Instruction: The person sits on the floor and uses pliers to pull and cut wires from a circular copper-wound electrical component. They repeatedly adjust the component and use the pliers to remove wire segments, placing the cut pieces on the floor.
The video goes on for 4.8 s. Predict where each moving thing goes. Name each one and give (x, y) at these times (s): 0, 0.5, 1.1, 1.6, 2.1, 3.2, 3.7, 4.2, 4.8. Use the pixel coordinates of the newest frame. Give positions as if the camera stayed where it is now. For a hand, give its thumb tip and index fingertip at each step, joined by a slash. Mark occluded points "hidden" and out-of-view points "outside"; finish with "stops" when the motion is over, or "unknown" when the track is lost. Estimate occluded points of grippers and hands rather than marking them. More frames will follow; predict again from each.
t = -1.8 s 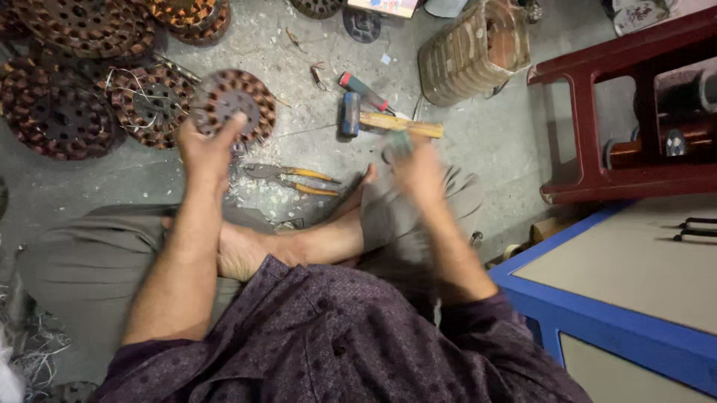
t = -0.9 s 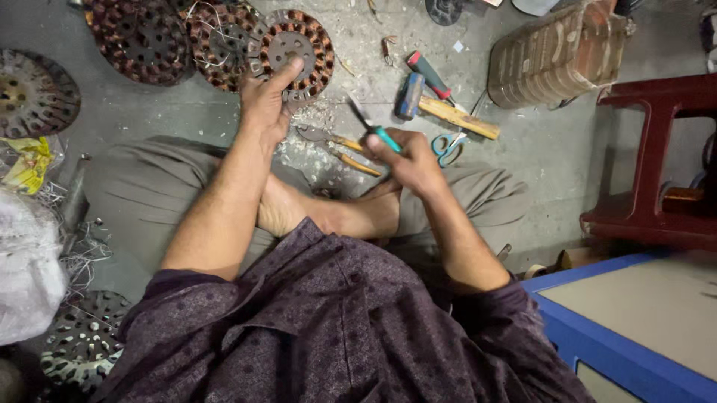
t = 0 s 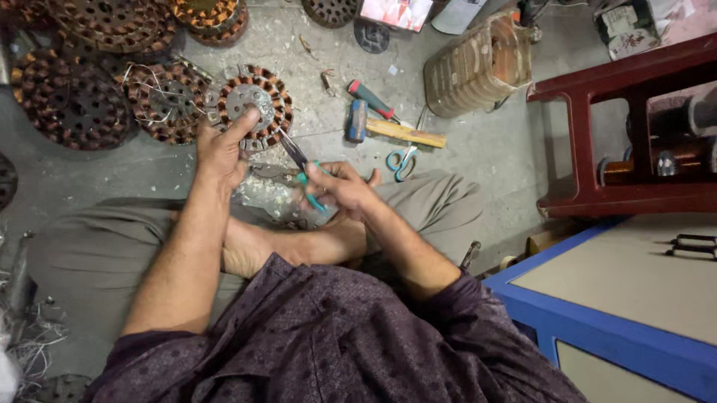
round copper-wound stator: (250, 106) (268, 117) (244, 113) (234, 106) (243, 101) (254, 111) (252, 109) (242, 107) (238, 105)
teal-handled needle-nose pliers: (303, 170) (315, 166) (521, 93) (412, 128) (307, 160) (301, 166) (296, 163) (473, 118) (392, 145)
left hand: (255, 116)/(242, 94) (272, 122)/(260, 112) (247, 112)/(225, 106) (239, 109)/(229, 96) (247, 111)/(213, 106) (259, 119)/(241, 105) (264, 118)/(246, 112) (239, 110)/(214, 106) (246, 111)/(218, 97)
right hand: (312, 162)/(311, 186) (307, 173)/(319, 186) (506, 106)/(527, 95) (405, 139)/(405, 142) (301, 172)/(309, 179) (294, 174)/(308, 181) (297, 178)/(312, 169) (461, 129)/(478, 117) (383, 147)/(382, 150)

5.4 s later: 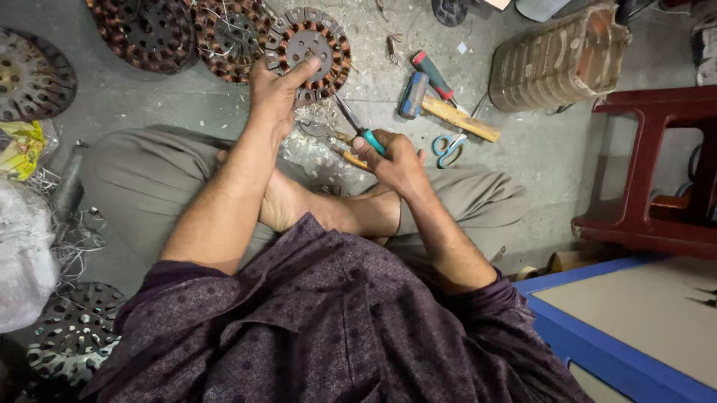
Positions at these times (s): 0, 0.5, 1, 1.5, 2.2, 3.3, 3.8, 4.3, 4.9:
round copper-wound stator: (308, 53) (310, 54) (309, 54) (324, 64) (325, 68) (328, 72) (309, 52) (303, 50) (314, 58)
teal-handled needle-nose pliers: (362, 131) (364, 132) (363, 133) (355, 157) (354, 135) (408, 149) (589, 101) (379, 134) (365, 127)
left hand: (314, 64)/(287, 48) (314, 64)/(300, 47) (313, 59)/(293, 46) (326, 70)/(316, 45) (332, 74)/(319, 58) (327, 77)/(319, 54) (302, 56)/(302, 47) (308, 58)/(299, 45) (322, 65)/(309, 42)
right hand: (356, 143)/(368, 155) (356, 143)/(366, 152) (356, 144)/(364, 155) (371, 136)/(356, 156) (347, 141)/(357, 148) (413, 164)/(405, 160) (576, 113)/(592, 112) (375, 146)/(377, 150) (356, 138)/(370, 145)

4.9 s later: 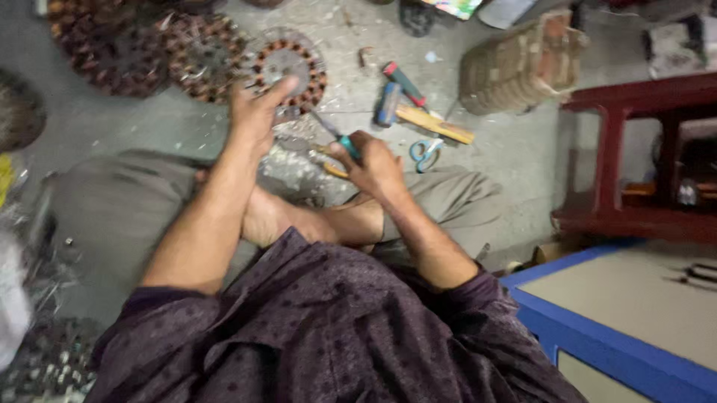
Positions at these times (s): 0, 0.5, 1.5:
round copper-wound stator: (285, 74) (298, 82) (301, 92)
teal-handled needle-nose pliers: (339, 138) (329, 156) (437, 164)
left hand: (292, 81)/(278, 59) (298, 91)/(287, 67) (309, 98)/(293, 79)
right hand: (331, 149)/(346, 155) (341, 148)/(340, 179) (426, 173)/(425, 171)

